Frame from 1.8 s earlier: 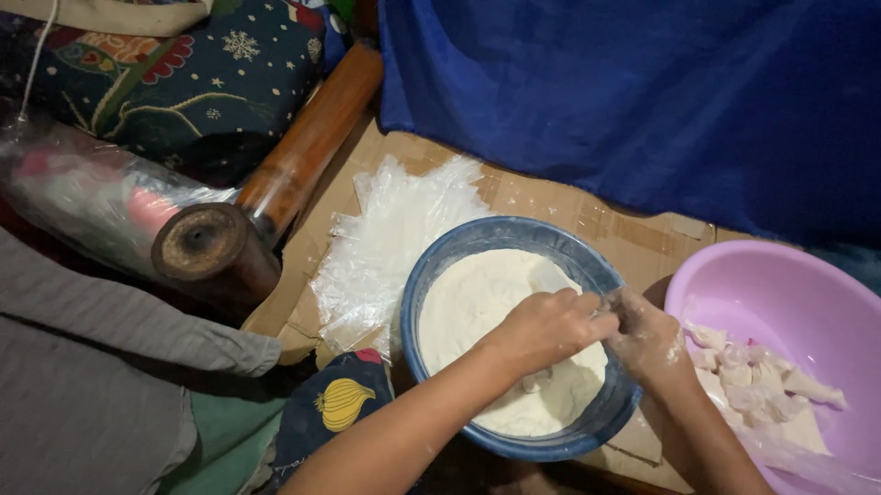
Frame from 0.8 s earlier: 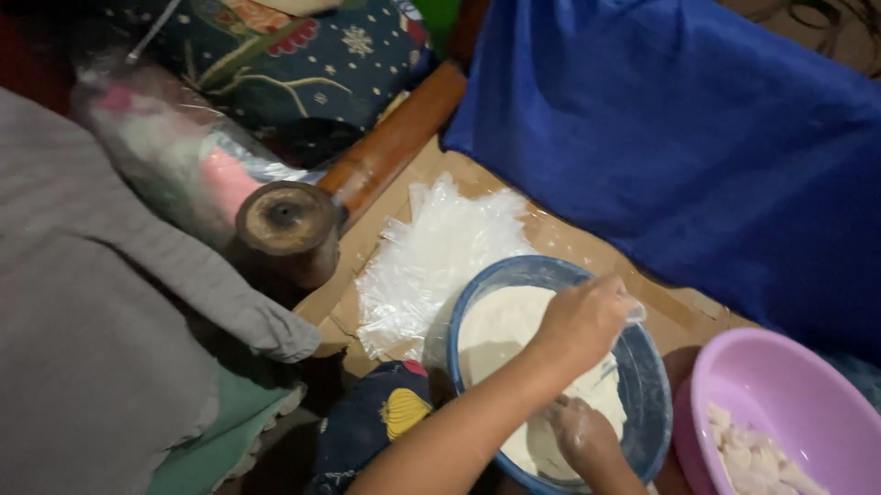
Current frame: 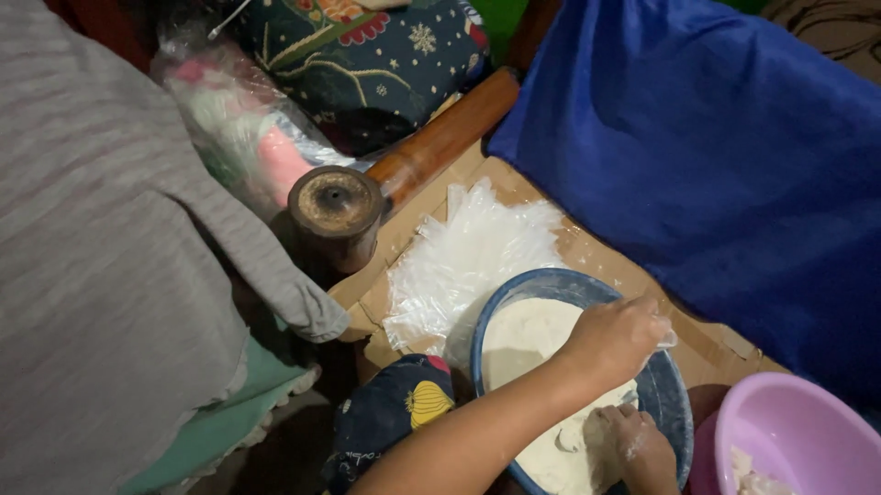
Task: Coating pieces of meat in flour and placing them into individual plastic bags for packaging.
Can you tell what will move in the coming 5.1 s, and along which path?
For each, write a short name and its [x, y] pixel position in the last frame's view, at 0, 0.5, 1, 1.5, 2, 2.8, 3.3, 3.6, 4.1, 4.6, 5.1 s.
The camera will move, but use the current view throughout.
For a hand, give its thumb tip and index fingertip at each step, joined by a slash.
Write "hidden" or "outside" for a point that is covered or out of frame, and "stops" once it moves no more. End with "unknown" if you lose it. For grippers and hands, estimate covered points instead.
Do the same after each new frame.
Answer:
metal spoon: [617, 403] [626, 425] [636, 448] [704, 441] [654, 431] [755, 411] [742, 430] [765, 435] [636, 448] [640, 433] [739, 415]
small clear plastic bag: [663, 334] [664, 346] [659, 332] [660, 341] [602, 252] [588, 310] [564, 342] [563, 337] [601, 341] [619, 341] [608, 336]
left hand: [646, 336]/[650, 340] [641, 339]/[646, 346] [651, 335]/[659, 320] [644, 316]/[647, 311] [602, 250]/[605, 241] [635, 357]/[634, 353] [624, 392]/[625, 389] [607, 397]/[607, 383] [598, 339]/[595, 324] [615, 336]/[613, 323] [609, 339]/[608, 326]
right hand: [606, 436]/[603, 417] [610, 429]/[609, 412] [654, 444]/[640, 441] [662, 425]/[652, 425] [639, 413]/[614, 417] [741, 409]/[719, 395] [704, 415]/[687, 421] [708, 419]/[698, 429] [629, 417]/[617, 439] [641, 417]/[626, 418] [731, 402]/[705, 401]

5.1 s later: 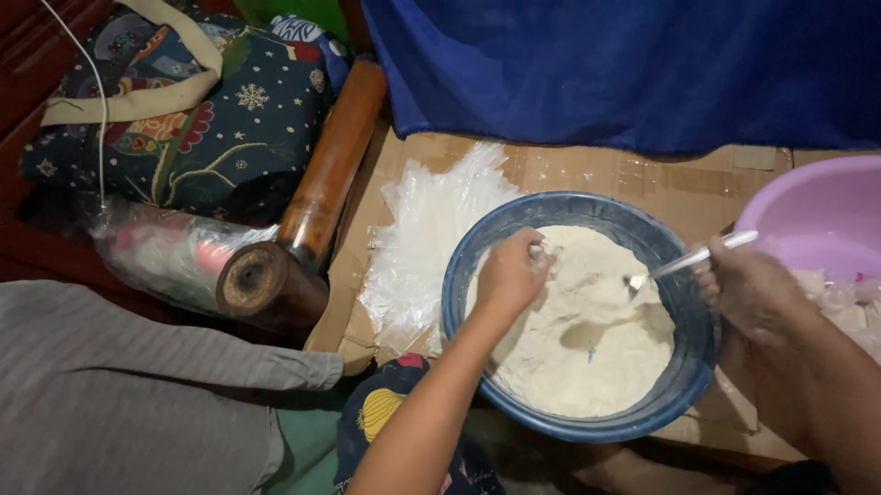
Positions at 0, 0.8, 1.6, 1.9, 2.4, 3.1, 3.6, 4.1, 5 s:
metal spoon: [684, 261] [672, 252] [668, 258] [633, 291] [703, 242] [720, 242] [658, 247] [642, 231] [728, 249]
small clear plastic bag: [542, 254] [569, 265] [576, 264] [574, 245] [567, 232] [593, 263] [622, 276] [603, 256] [598, 243]
left hand: [543, 257]/[540, 244] [568, 271]/[568, 255] [575, 269]/[576, 253] [565, 251]/[566, 236] [559, 240]/[557, 224] [600, 272]/[600, 258] [613, 283]/[609, 261] [602, 265]/[593, 255] [583, 248]/[577, 223]
right hand: [712, 241]/[687, 254] [713, 238]/[699, 241] [686, 258]/[683, 262] [659, 273]/[651, 280] [763, 235]/[738, 242] [778, 219]/[750, 227] [660, 220]/[686, 227] [650, 214]/[664, 224] [753, 230]/[753, 265]

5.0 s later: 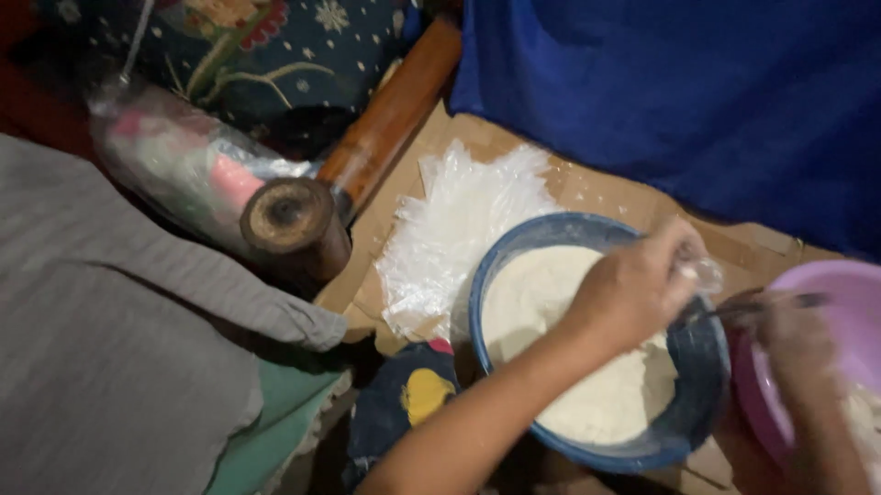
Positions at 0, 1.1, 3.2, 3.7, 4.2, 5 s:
metal spoon: [743, 308] [816, 304] [778, 285] [726, 329] [800, 302] [735, 297]
small clear plastic bag: [697, 274] [695, 297] [693, 297] [696, 299] [688, 300] [691, 313]
left hand: [678, 274]/[678, 249] [693, 311]/[696, 281] [684, 296]/[685, 266] [682, 301]/[687, 272] [682, 307]/[685, 281] [679, 315]/[678, 284]
right hand: [774, 297]/[760, 328] outside/[873, 295] [819, 281]/[817, 274] [697, 335]/[700, 330] outside/[863, 297] [758, 309]/[766, 280]

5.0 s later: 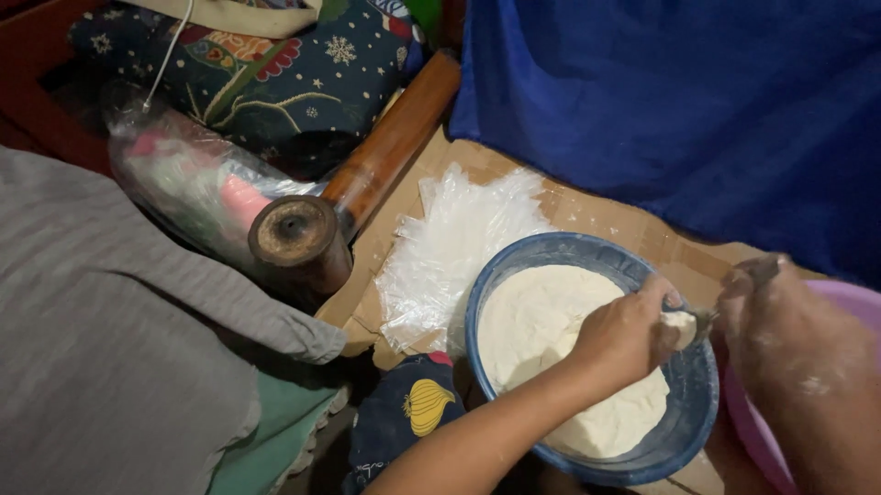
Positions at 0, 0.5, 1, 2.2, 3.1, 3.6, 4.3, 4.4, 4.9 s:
metal spoon: [719, 311] [731, 298] [775, 317] hidden [693, 363] stops
small clear plastic bag: [679, 327] [666, 312] [684, 311] [678, 310] [600, 359] [597, 338] [641, 339] [622, 344] [576, 313]
left hand: [667, 329]/[667, 300] [665, 318]/[661, 290] [677, 312]/[674, 278] [688, 342]/[662, 312] [582, 361]/[585, 353] [605, 314]/[612, 317] [602, 347]/[589, 348] [576, 340]/[568, 346] [613, 354]/[612, 332]
right hand: [741, 324]/[748, 295] [788, 300]/[785, 300] [807, 315]/[817, 303] [670, 339]/[654, 329] [634, 368]/[619, 350] [613, 363]/[596, 376] [699, 328]/[696, 341] [671, 358]/[671, 342] [584, 357]/[600, 321]

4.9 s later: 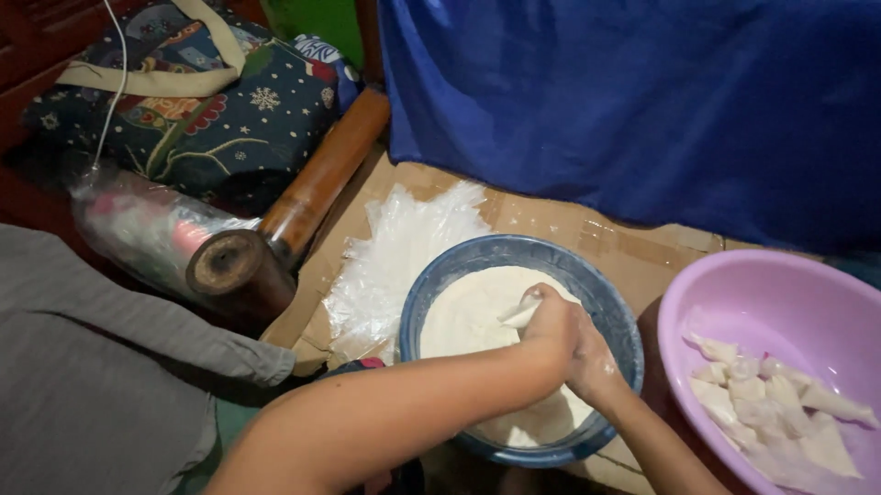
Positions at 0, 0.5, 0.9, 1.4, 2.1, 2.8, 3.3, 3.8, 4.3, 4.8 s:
small clear plastic bag: [522, 312] [514, 298] [517, 307] [530, 289] [577, 321] [593, 328] [557, 343] [582, 329] [609, 307] [549, 272]
left hand: [553, 346]/[554, 326] [556, 339]/[552, 315] [535, 336]/[532, 333] [542, 333]/[544, 327] [544, 349]/[529, 335] [564, 333]/[584, 322] [540, 334]/[558, 322] [587, 373]/[591, 344] [581, 316]/[584, 324] [543, 299]/[528, 307]
right hand: [536, 353]/[548, 317] [549, 368]/[557, 318] [554, 386]/[553, 339] [554, 355]/[559, 320] [624, 314]/[601, 303] [581, 341]/[574, 330] [564, 382]/[557, 374] [609, 319]/[600, 315] [652, 296]/[644, 290] [599, 346]/[593, 338]

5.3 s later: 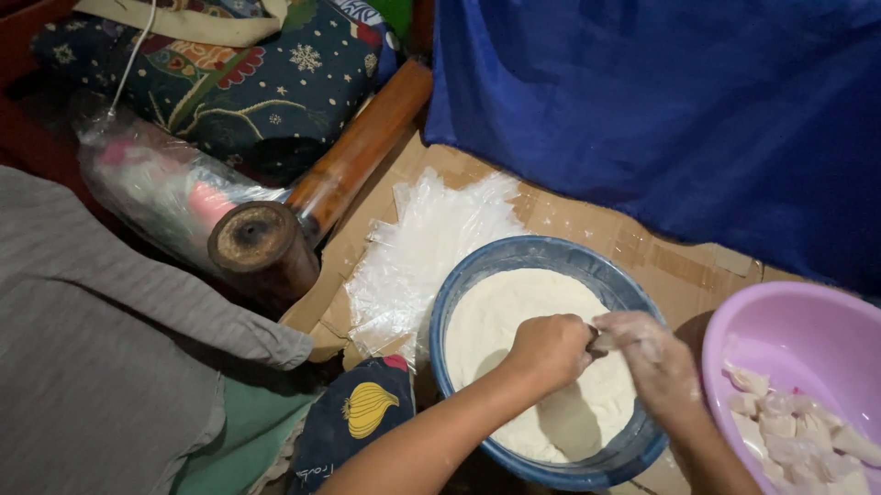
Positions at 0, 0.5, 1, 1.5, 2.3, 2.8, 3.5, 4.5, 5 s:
small clear plastic bag: [602, 341] [624, 353] [628, 365] [611, 332] [588, 307] [587, 357] [577, 332] [604, 331] [600, 333]
left hand: [594, 352]/[580, 351] [598, 384]/[594, 339] [623, 405]/[631, 328] [596, 365]/[605, 370] [564, 301]/[576, 294] [590, 344]/[605, 356] [568, 310]/[560, 310] [607, 316]/[610, 306] [601, 334]/[607, 322]
right hand: [616, 338]/[603, 325] [688, 337]/[661, 341] [660, 344]/[643, 355] [613, 360]/[618, 301] [630, 358]/[611, 362] [629, 332]/[619, 359] [593, 361]/[576, 363] [647, 331]/[661, 302] [604, 355]/[611, 340]

